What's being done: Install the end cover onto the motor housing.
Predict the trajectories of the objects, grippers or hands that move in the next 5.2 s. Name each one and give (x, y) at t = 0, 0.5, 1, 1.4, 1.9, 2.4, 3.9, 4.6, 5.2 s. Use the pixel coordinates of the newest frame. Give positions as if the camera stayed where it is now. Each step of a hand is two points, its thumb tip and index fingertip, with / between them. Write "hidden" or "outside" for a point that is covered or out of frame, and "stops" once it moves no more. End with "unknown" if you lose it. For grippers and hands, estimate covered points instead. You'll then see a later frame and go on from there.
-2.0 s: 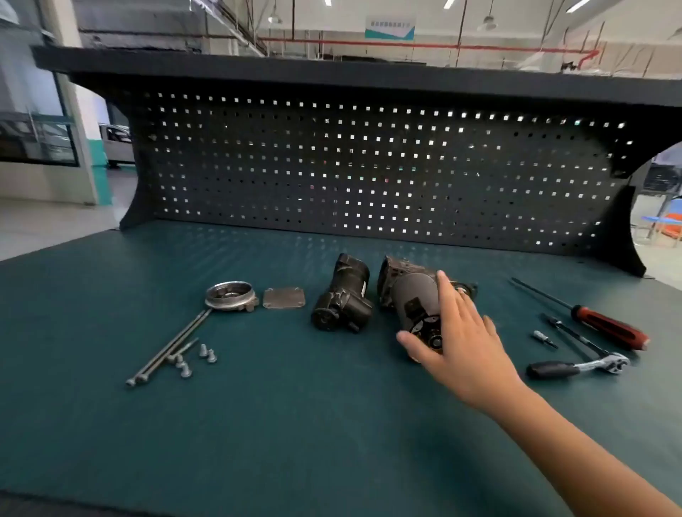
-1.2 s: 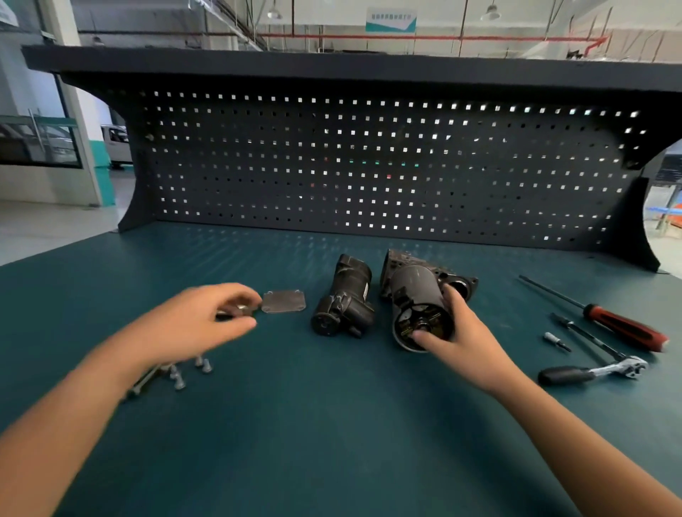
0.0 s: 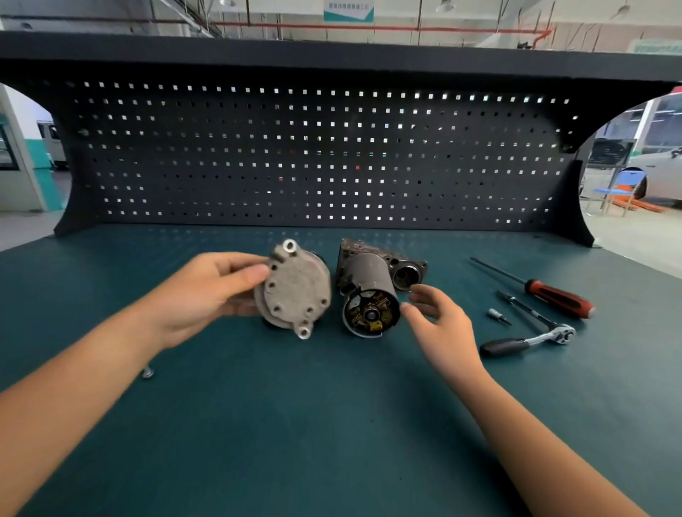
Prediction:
round silver end cover: (293, 289) (351, 311) (351, 311) (354, 317) (362, 323) (371, 314) (374, 318) (372, 322) (375, 309)
left hand: (266, 273)/(280, 266) (322, 275)/(345, 291) (358, 335)/(353, 285) (343, 326)/(349, 310) (347, 335)/(352, 303) (355, 327)/(352, 291) (356, 310)/(351, 269) (351, 331)/(341, 316) (364, 333)/(354, 293)
right hand: (401, 301)/(405, 282) (362, 323)/(363, 300) (375, 328)/(373, 300) (362, 324)/(375, 300) (363, 319)/(380, 283) (375, 334)/(388, 305) (388, 316)/(417, 346) (392, 332)/(399, 324) (386, 330)/(395, 310)

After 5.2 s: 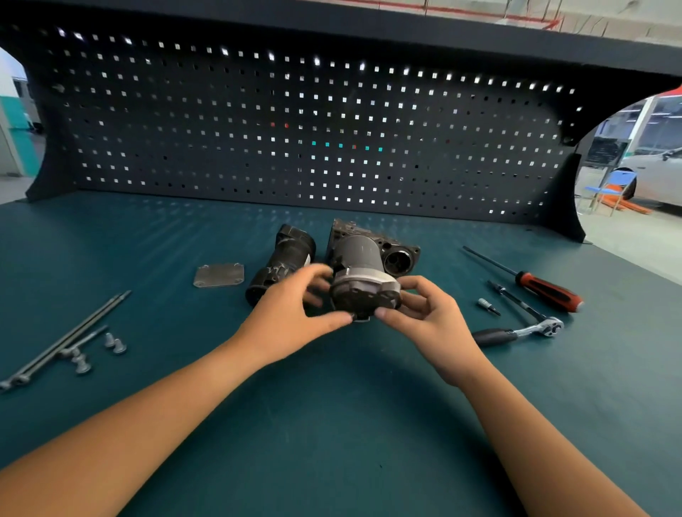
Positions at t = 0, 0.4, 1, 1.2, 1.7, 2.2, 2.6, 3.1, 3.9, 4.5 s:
round silver end cover: (364, 293) (358, 314) (350, 304) (355, 303) stops
left hand: (352, 317)/(343, 275) (343, 316)/(338, 305) (336, 317)/(325, 307) (340, 316)/(328, 306) (342, 317)/(327, 305) (340, 315)/(327, 304) (340, 315)/(327, 303) (347, 315)/(335, 305) (344, 313)/(331, 305) (344, 314)/(330, 308)
right hand: (375, 315)/(386, 295) (369, 312)/(378, 289) (357, 296)/(364, 276) (361, 293)/(367, 272) (361, 290)/(369, 275) (361, 291)/(369, 275) (361, 292)/(371, 279) (368, 292)/(376, 278) (364, 291)/(370, 278) (362, 293)/(373, 278)

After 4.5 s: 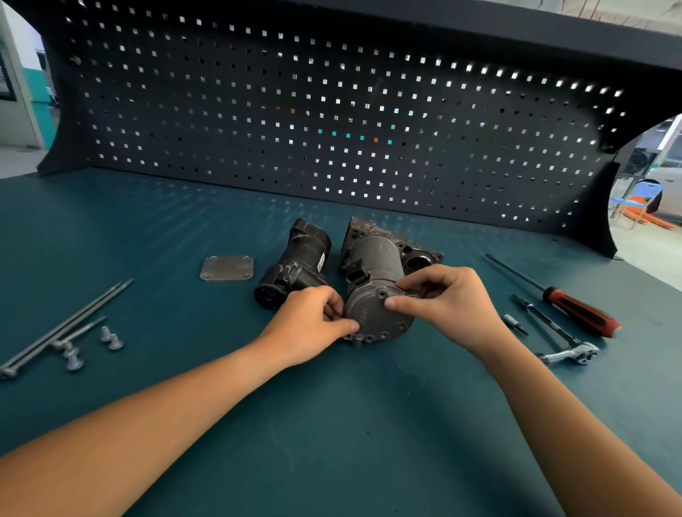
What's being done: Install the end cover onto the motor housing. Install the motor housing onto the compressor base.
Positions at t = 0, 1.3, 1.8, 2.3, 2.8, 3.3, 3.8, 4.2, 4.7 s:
round silver end cover: (378, 311) (463, 373) (464, 376) (451, 366) (458, 379) stops
gray motor housing with compressor base: (376, 258) (384, 269) (386, 268) (387, 268) (384, 268) (376, 258) (381, 267) stops
left hand: (358, 323)/(344, 316) (362, 283)/(352, 251) (358, 285)/(362, 245) (416, 353)/(415, 319) (364, 278)/(357, 244) (363, 284)/(363, 258) (364, 286)/(359, 256) (360, 307)/(363, 255) (319, 294)/(312, 249)
right hand: (381, 302)/(394, 287) (468, 338)/(473, 351) (451, 357)/(455, 336) (432, 328)/(440, 316) (439, 326)/(440, 313) (353, 305)/(364, 250) (386, 301)/(391, 264) (386, 301)/(391, 266) (358, 308)/(380, 255)

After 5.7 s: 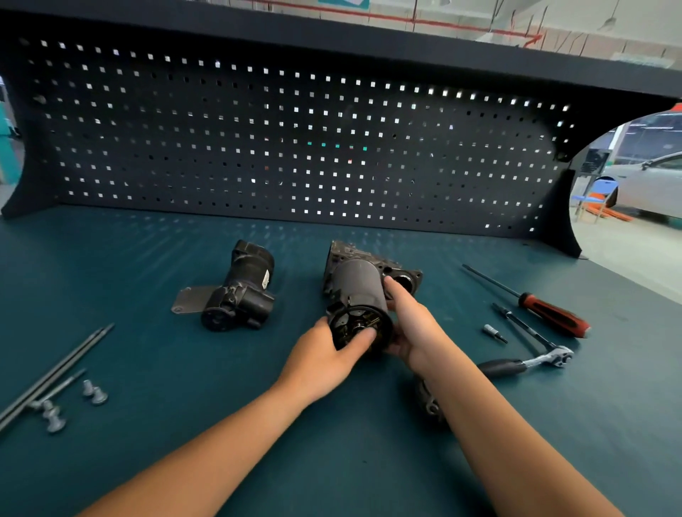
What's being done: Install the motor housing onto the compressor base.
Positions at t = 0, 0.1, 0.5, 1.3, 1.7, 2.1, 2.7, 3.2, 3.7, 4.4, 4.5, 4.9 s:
gray motor housing with compressor base: (359, 291) (352, 290) (335, 281) (367, 236) (393, 239) (396, 250) (392, 260) (382, 258) (380, 273) (374, 285) stops
left hand: (368, 328)/(349, 318) (364, 322)/(345, 313) (341, 293)/(286, 278) (378, 202)/(368, 184) (399, 217)/(426, 188) (402, 238)/(418, 199) (371, 274)/(407, 213) (362, 252)/(357, 240) (352, 262)/(365, 251) (353, 301)/(359, 273) (349, 308)/(358, 276) (361, 313)/(357, 270)
right hand: (378, 278)/(371, 299) (382, 277)/(366, 297) (358, 262)/(326, 294) (411, 265)/(410, 290) (415, 168)/(408, 189) (450, 172)/(405, 204) (414, 229)/(392, 247) (391, 230)/(376, 247) (413, 239)/(381, 262) (404, 261)/(382, 283) (411, 267)/(398, 281) (466, 442)/(429, 336)

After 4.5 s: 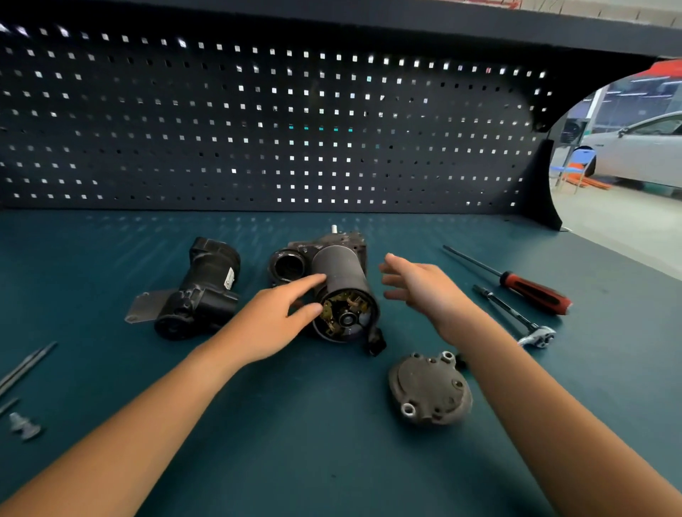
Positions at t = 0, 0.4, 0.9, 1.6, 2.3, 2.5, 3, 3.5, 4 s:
round silver end cover: (429, 389) (429, 389) (384, 351) (349, 313) (347, 332) (341, 332) (340, 337) (341, 326) (345, 323)
left hand: (319, 304)/(327, 268) (332, 308)/(326, 262) (371, 390)/(388, 323) (324, 311)/(329, 296) (319, 338)/(330, 308) (313, 329)/(321, 303) (309, 335)/(318, 301) (325, 341)/(307, 335) (331, 338)/(311, 347)
right hand: (383, 254)/(371, 270) (446, 441)/(405, 328) (383, 374)/(387, 363) (387, 313)/(381, 319) (374, 324)/(385, 313) (366, 342)/(377, 327) (362, 362)/(370, 342) (371, 315)/(364, 309) (363, 301)/(355, 297)

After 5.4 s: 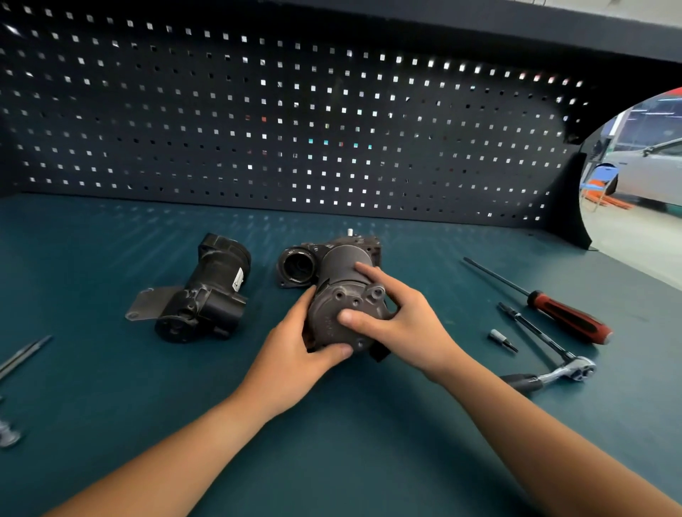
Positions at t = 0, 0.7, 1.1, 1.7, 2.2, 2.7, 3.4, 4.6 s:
round silver end cover: (346, 316) (345, 321) (345, 326) (345, 321) (346, 324) (343, 321) (331, 233) (339, 151)
gray motor housing with compressor base: (345, 270) (347, 271) (345, 275) (343, 273) (348, 277) (354, 274) (351, 276) (338, 209)
left hand: (344, 351)/(329, 286) (339, 350)/(329, 298) (339, 352)/(329, 300) (346, 348)/(320, 274) (342, 350)/(324, 276) (358, 361)/(334, 268) (344, 273)/(340, 239) (344, 198)/(331, 173)
right hand: (333, 322)/(346, 262) (341, 329)/(346, 266) (343, 335)/(347, 272) (335, 346)/(344, 268) (350, 365)/(363, 260) (348, 354)/(362, 265) (345, 209)/(329, 224) (351, 142)/(339, 146)

